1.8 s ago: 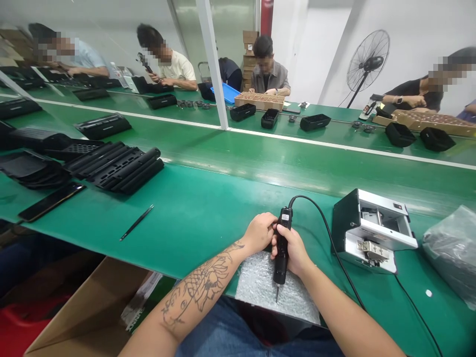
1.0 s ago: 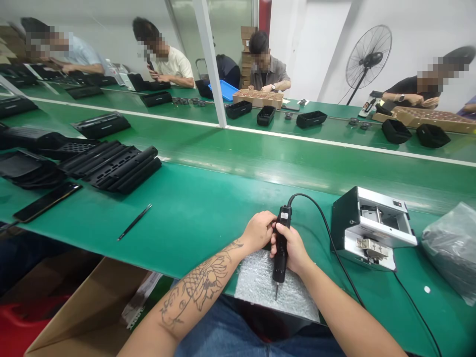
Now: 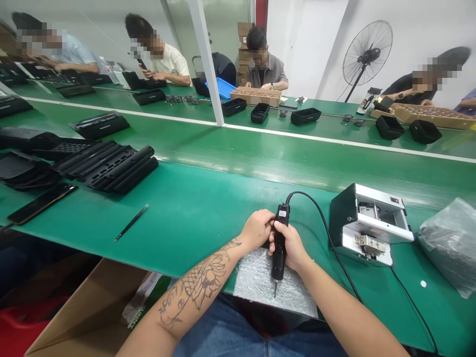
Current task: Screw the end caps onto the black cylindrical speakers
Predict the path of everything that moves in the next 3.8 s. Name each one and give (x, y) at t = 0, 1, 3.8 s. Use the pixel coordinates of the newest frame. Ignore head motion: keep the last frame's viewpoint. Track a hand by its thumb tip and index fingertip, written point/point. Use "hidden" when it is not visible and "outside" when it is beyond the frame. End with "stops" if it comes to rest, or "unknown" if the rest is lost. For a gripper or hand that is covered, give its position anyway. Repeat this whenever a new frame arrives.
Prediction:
left hand: (269, 223)/(274, 226) (268, 223)/(274, 226) (191, 191)/(185, 188)

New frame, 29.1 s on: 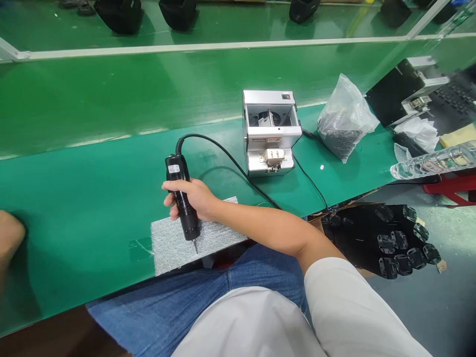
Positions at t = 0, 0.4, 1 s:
right hand: (154, 179)/(168, 189) (158, 187)/(167, 190) (172, 178)/(171, 185)

